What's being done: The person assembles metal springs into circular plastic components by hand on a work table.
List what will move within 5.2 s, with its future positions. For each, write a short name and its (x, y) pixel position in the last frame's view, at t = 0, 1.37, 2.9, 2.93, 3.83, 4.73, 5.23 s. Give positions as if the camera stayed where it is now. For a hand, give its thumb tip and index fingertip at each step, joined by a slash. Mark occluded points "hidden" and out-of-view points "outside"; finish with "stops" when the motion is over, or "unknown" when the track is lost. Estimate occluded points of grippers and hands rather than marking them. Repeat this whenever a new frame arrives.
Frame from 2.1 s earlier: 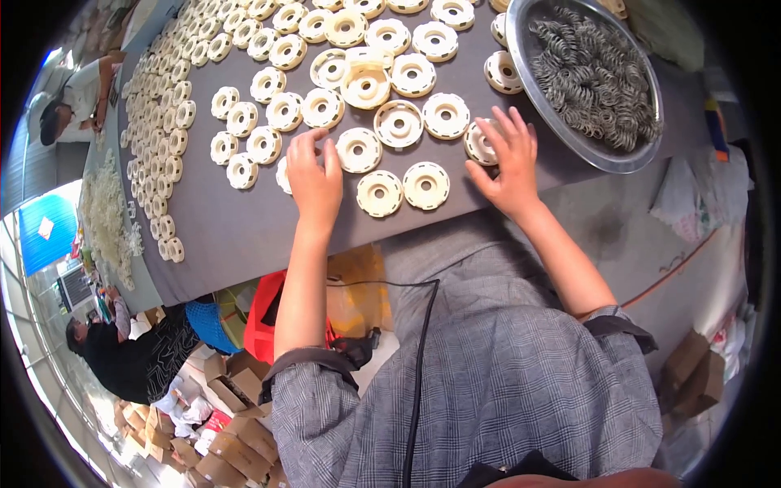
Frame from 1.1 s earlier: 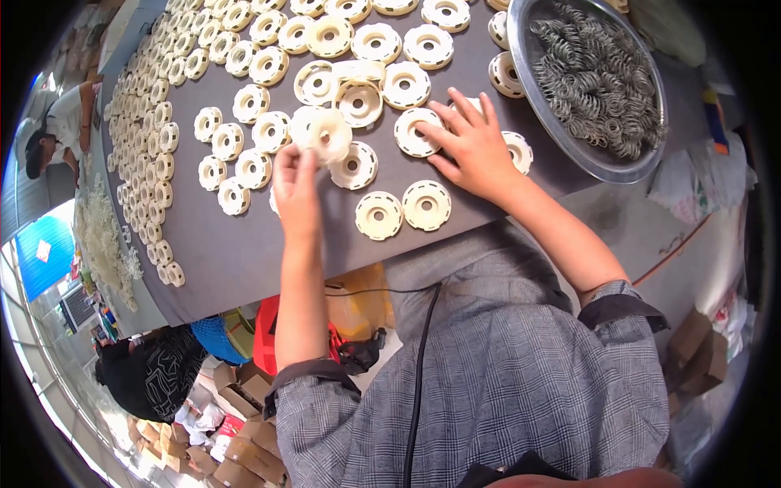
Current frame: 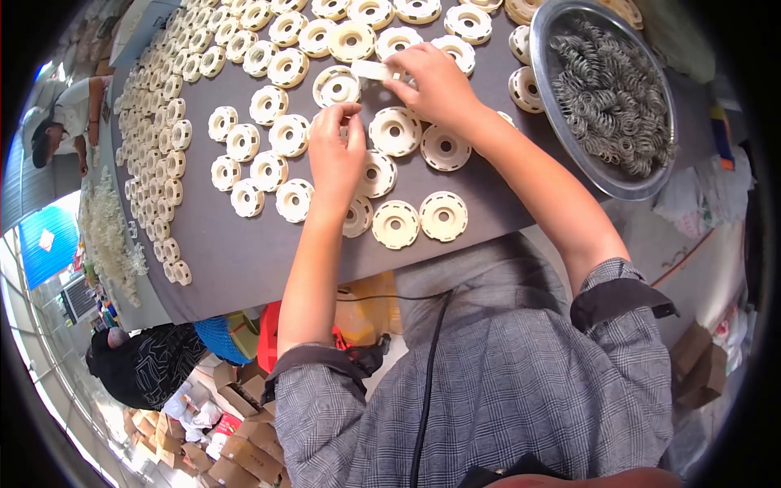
cream plastic wheel: (395, 131) (449, 138) (422, 143) stops
cream plastic wheel: (372, 70) (422, 95) stops
bunch of metal springs: hidden hidden (605, 130) (604, 129) (493, 175) (452, 183) (424, 190)
left hand: (363, 122)/(359, 113) (465, 217)/(476, 140) (561, 81)/(557, 72) (560, 84)/(556, 74) (463, 149)/(463, 119) (442, 187)/(428, 165) (332, 221)/(330, 212)
right hand: (390, 89)/(387, 66) (512, 189)/(518, 149) (606, 141)/(603, 113) (607, 138)/(604, 111) (486, 143)/(465, 132) (446, 150)/(425, 153) (420, 156)/(406, 158)

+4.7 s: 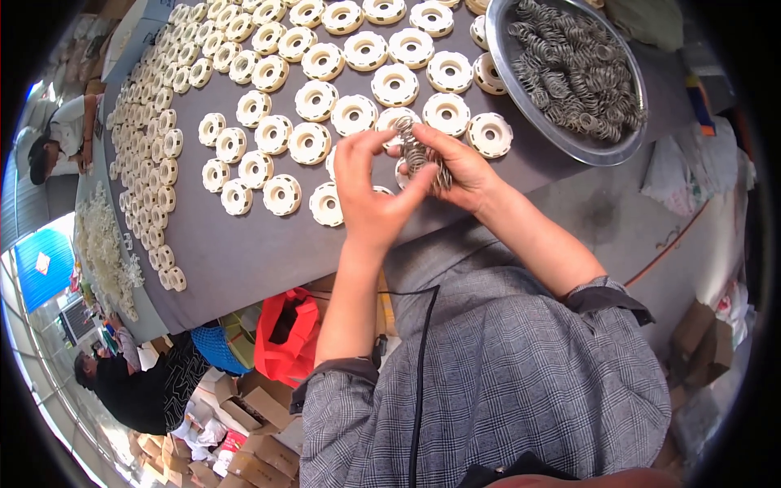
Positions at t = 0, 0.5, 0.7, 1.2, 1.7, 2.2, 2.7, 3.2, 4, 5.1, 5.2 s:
bunch of metal springs: (423, 159) (399, 170) (391, 177) (382, 208) (370, 191) (376, 185) (389, 170) (412, 140) (395, 166) (400, 140) (407, 126)
metal coil spring: hidden hidden hidden hidden hidden hidden hidden hidden hidden (262, 216) (241, 199)
left hand: (412, 162)/(398, 142) (316, 210)/(314, 201) (323, 209)/(321, 199) (357, 212)/(344, 190) (342, 201)/(342, 205) (364, 205)/(347, 175) (344, 183)/(335, 170) (394, 188)/(382, 172) (291, 203)/(275, 193) (258, 205)/(279, 217) (239, 201)/(255, 202)
right hand: (415, 129)/(398, 136) (392, 137)/(380, 143) (382, 148)/(371, 154) (362, 192)/(359, 198) (361, 199)/(354, 189) (368, 195)/(361, 178) (376, 140)/(367, 137) (412, 112)/(402, 107) (385, 141)/(374, 138) (374, 154)/(373, 130) (386, 140)/(389, 115)

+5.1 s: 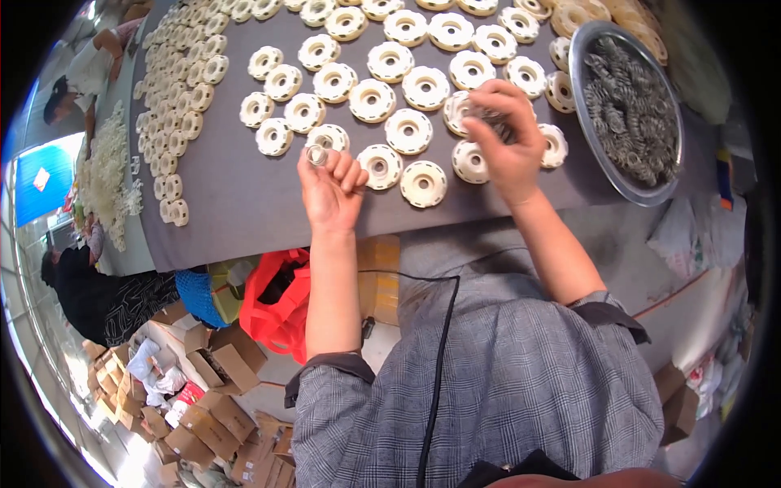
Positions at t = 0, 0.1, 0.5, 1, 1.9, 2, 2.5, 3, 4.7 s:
bunch of metal springs: (492, 121) (498, 111) (472, 126) (444, 141) (456, 143) (452, 147) (428, 145) (426, 153) (449, 130)
metal coil spring: (316, 155) (294, 133) (266, 135) (276, 134) stops
left hand: (309, 145)/(330, 162) (286, 137)/(302, 143) (269, 137)/(257, 129) (377, 151)/(359, 115) (297, 105)/(290, 99) (369, 121)/(367, 100) (409, 154)/(405, 127) (414, 150)/(410, 129) (421, 122)/(424, 87)
right hand: (461, 125)/(470, 102) (474, 117)/(484, 95) (451, 134)/(454, 114) (425, 134)/(421, 121) (461, 117)/(437, 105) (454, 119)/(432, 106) (431, 146)/(421, 136) (426, 139)/(412, 131) (444, 98)/(427, 105)

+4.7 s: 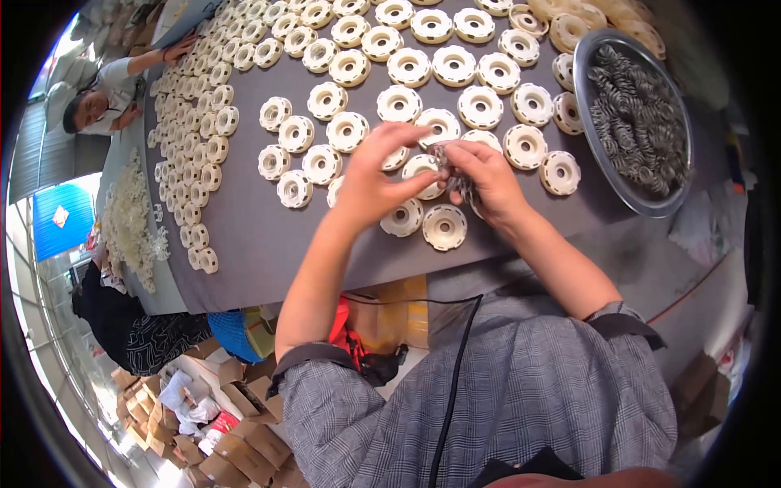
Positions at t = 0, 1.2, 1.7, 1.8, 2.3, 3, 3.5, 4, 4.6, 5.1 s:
bunch of metal springs: (459, 178) (475, 166) (483, 160) (483, 159) (471, 172) (475, 168) (466, 149) (459, 173) (470, 157) (473, 157)
metal coil spring: hidden (346, 147) (280, 139) (282, 138) (288, 137) (297, 135) stops
metal coil spring: hidden hidden hidden hidden hidden (410, 152) (438, 171) (430, 170) (438, 184) (442, 179)
left hand: (431, 173)/(430, 137) (347, 156)/(338, 133) (294, 135)/(279, 130) (296, 132)/(281, 129) (350, 136)/(333, 125) (404, 153)/(406, 137) (423, 159)/(445, 164) (429, 175)/(415, 155) (424, 164)/(422, 207) (430, 182)/(431, 164)
right hand: (451, 147)/(435, 154) (465, 155)/(454, 146) (473, 149)/(465, 139) (473, 149)/(466, 140) (466, 145)/(451, 148) (466, 138)/(450, 134) (450, 150)/(448, 131) (443, 168)/(438, 160) (439, 164)/(438, 151) (450, 160)/(448, 150)

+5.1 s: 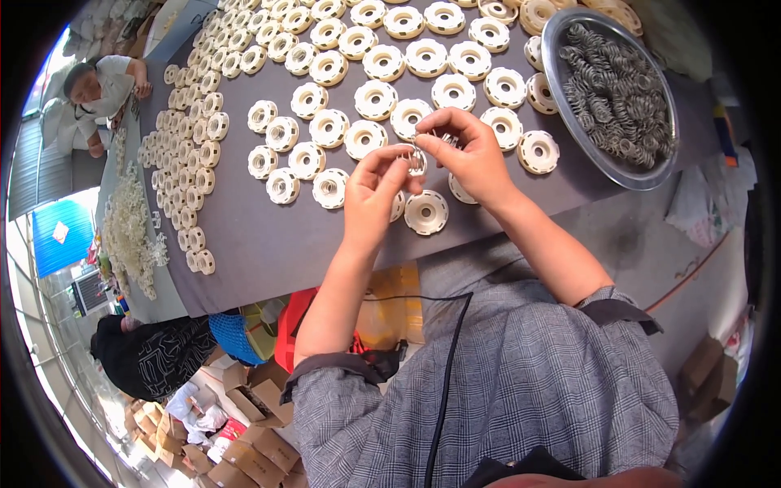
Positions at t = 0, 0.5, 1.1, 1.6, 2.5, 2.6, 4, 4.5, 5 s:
bunch of metal springs: (444, 138) (466, 121) (457, 132) (452, 161) (447, 157) (447, 158) (419, 168) (434, 179) (508, 112)
metal coil spring: (414, 160) (374, 140) (300, 105) (355, 133) (328, 128) stops
left hand: (404, 165)/(405, 148) (361, 140)/(373, 132) (313, 103)/(295, 97) (373, 141)/(366, 118) (344, 139)/(334, 125) (360, 143)/(350, 127) (405, 184)/(398, 156) (428, 203)/(413, 192) (399, 186)/(391, 176)
right hand: (422, 142)/(420, 133) (448, 120)/(446, 107) (447, 118)/(444, 112) (441, 123)/(433, 129) (440, 140)/(420, 124) (439, 142)/(419, 124) (420, 157)/(406, 146) (417, 180)/(419, 177) (488, 99)/(489, 106)

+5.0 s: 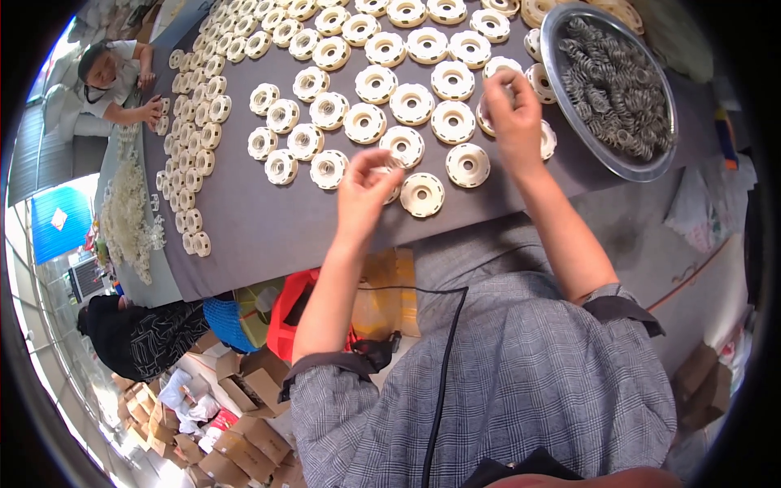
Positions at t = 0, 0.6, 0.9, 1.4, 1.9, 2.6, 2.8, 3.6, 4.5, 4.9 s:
bunch of metal springs: (505, 95) (452, 132) (433, 148) (436, 167) (445, 158) (460, 165) (463, 164) (450, 149) (450, 179) (450, 192)
metal coil spring: (388, 165) (362, 121) stops
metal coil spring: hidden hidden hidden hidden (410, 184) (389, 152) (391, 150) stops
metal coil spring: hidden hidden hidden hidden hidden hidden hidden hidden (395, 210) (412, 194)
left hand: (396, 167)/(388, 157) (376, 128)/(364, 110) (436, 168)/(428, 136) (420, 177)/(416, 166) (397, 177)/(401, 176) (396, 154)/(390, 135) (399, 154)/(393, 135) (406, 157)/(399, 147) (379, 202)/(401, 217) (418, 202)/(402, 182)
right hand: (486, 82)/(487, 90) (457, 114)/(444, 126) (430, 144)/(430, 144) (423, 160)/(428, 159) (440, 132)/(431, 135) (456, 134)/(441, 128) (457, 135)/(444, 130) (454, 149)/(443, 129) (426, 185)/(438, 184) (444, 163)/(442, 184)

